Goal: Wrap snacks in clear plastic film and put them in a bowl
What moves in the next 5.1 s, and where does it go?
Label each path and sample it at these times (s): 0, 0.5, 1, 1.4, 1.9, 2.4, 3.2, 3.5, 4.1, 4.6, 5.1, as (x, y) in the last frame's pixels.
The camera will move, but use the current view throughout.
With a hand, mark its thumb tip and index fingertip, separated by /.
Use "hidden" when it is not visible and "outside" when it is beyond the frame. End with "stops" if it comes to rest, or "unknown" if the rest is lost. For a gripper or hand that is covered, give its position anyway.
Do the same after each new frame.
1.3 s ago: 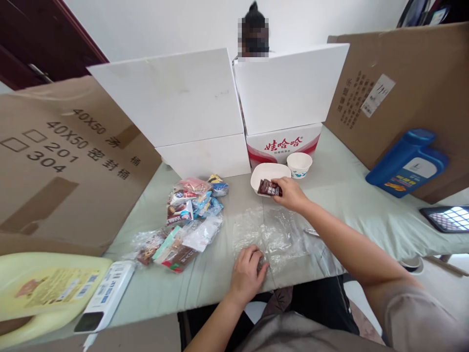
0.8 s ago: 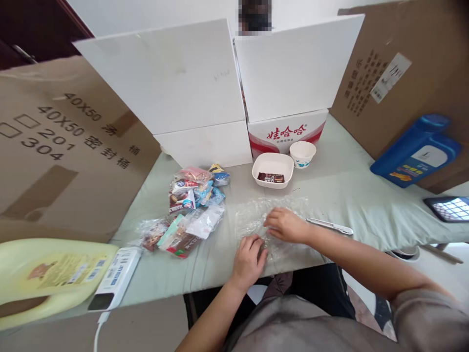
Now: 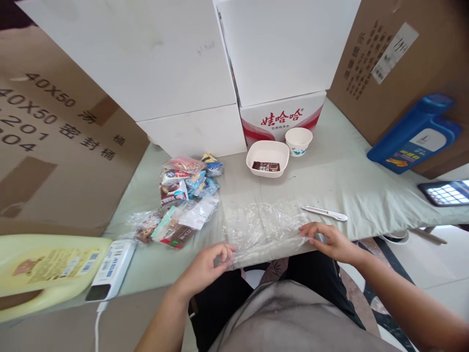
clear plastic film: (265, 233) (264, 221) (265, 219) (265, 222) (268, 224) (268, 223) (276, 222) (271, 223) (278, 232) (276, 223) (274, 222)
left hand: (229, 260)/(225, 263) (234, 223)/(226, 215) (233, 220)/(221, 211) (229, 219)/(217, 212) (232, 224)/(230, 215) (231, 223)/(230, 222) (272, 236)/(272, 215) (259, 239)/(253, 215) (242, 261)/(247, 259) (239, 220)/(239, 220) (248, 217)/(244, 210)
right hand: (309, 239)/(310, 240) (299, 206)/(297, 202) (302, 211)/(301, 202) (306, 208)/(301, 205) (313, 218)/(299, 201) (309, 218)/(300, 201) (299, 213)/(298, 199) (290, 230)/(288, 209) (325, 245)/(318, 246) (313, 212)/(310, 211) (296, 217)/(297, 203)

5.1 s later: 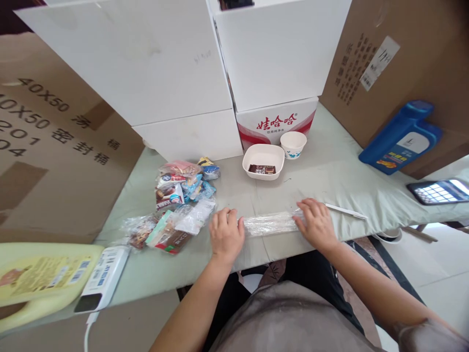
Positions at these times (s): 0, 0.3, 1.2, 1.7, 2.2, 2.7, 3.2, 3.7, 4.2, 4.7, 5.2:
clear plastic film: (270, 224) (271, 224) (280, 240) (268, 226) (267, 228) (269, 224) (270, 227) (270, 228) (264, 224) (265, 224) (266, 216)
left hand: (245, 219)/(241, 212) (265, 240)/(259, 218) (282, 243)/(282, 241) (267, 252)/(258, 225) (269, 247)/(271, 236) (259, 220)/(264, 219) (262, 223)/(268, 215) (261, 222)/(265, 215) (274, 251)/(272, 243) (265, 245)/(270, 242) (257, 213)/(258, 216)
right hand: (292, 218)/(293, 205) (280, 245)/(281, 214) (316, 271)/(302, 274) (263, 214)/(250, 205) (261, 212)/(251, 206) (270, 210)/(268, 197) (280, 238)/(272, 225) (271, 221)/(264, 218) (268, 223)/(262, 219) (268, 224)/(262, 219) (270, 222)/(269, 205)

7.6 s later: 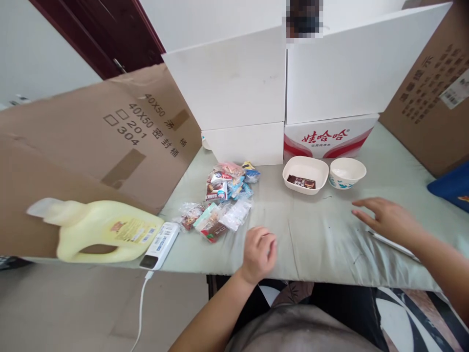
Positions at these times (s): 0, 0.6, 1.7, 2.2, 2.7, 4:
white snack packet: (235, 214) (235, 214) (287, 241) (287, 241) (292, 242) (270, 222)
clear plastic film: (237, 212) (237, 212) (293, 240) (296, 239) (290, 232) (293, 233)
white utility knife: (393, 245) (390, 245) (303, 240) (351, 240) (375, 245) (375, 245)
left hand: (269, 242)/(274, 238) (245, 215)/(253, 192) (285, 260)/(293, 258) (267, 249)/(265, 240) (269, 226)/(269, 221) (275, 232)/(269, 218)
right hand: (354, 210)/(353, 206) (384, 254)/(381, 238) (315, 247)/(301, 239) (355, 240)/(341, 232) (320, 246)/(311, 237) (310, 252)/(309, 238)

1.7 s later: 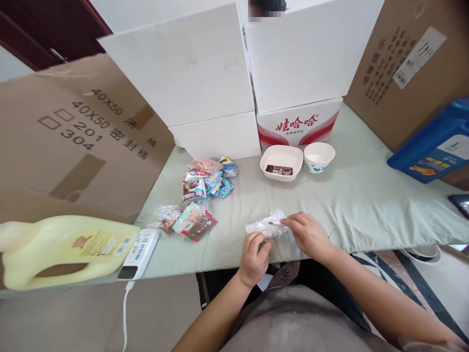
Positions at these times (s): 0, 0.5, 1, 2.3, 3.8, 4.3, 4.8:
white snack packet: (265, 227) (267, 227) (269, 227) (249, 212) (283, 160) stops
white utility knife: (281, 224) (325, 217) (345, 218) stops
left hand: (266, 245)/(273, 242) (250, 238)/(247, 230) (248, 216)/(248, 211) (255, 220)/(249, 208) (238, 238)/(241, 241) (251, 237)/(253, 234) (242, 247)/(242, 245)
right hand: (292, 229)/(280, 223) (329, 217)/(317, 211) (296, 226)/(288, 220) (291, 234)/(289, 222) (298, 255)/(296, 231) (308, 256)/(299, 240) (314, 248)/(309, 248)

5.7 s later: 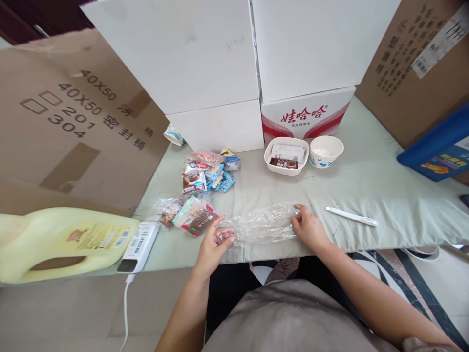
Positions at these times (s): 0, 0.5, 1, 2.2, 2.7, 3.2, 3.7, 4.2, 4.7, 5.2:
clear plastic film: (261, 225) (259, 231) (256, 233) (273, 231) (278, 234) (281, 228) (283, 232) (282, 233) (292, 229) (282, 224)
left hand: (233, 236)/(225, 218) (226, 246)/(225, 242) (216, 242)/(210, 240) (265, 237)/(262, 216) (250, 260)/(253, 253) (249, 221)/(249, 220) (282, 236)/(278, 216) (290, 258)/(292, 244) (292, 263)/(298, 256) (288, 256)/(293, 240)
right hand: (294, 217)/(294, 207) (295, 219)/(293, 207) (294, 220)/(293, 208) (281, 237)/(281, 215) (316, 253)/(304, 238) (317, 226)/(316, 221) (285, 248)/(285, 221) (329, 253)/(317, 240) (320, 260)/(304, 262) (282, 209)/(275, 200)

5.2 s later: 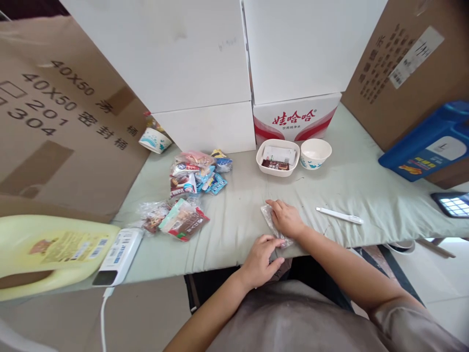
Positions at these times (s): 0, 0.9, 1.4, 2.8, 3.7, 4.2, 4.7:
clear plastic film: (275, 225) (278, 224) (279, 225) (269, 234) hidden hidden hidden
left hand: (281, 257)/(285, 240) (272, 227)/(278, 221) (274, 229)/(280, 216) (259, 220)/(262, 216) (268, 225)/(271, 221) (216, 184)/(215, 170) (202, 159)/(201, 151)
right hand: (274, 210)/(267, 201) (284, 256)/(277, 232) (287, 235)/(281, 234) (278, 255)/(265, 242) (304, 138)/(307, 145) (325, 214)/(324, 209) (327, 218)/(326, 210)

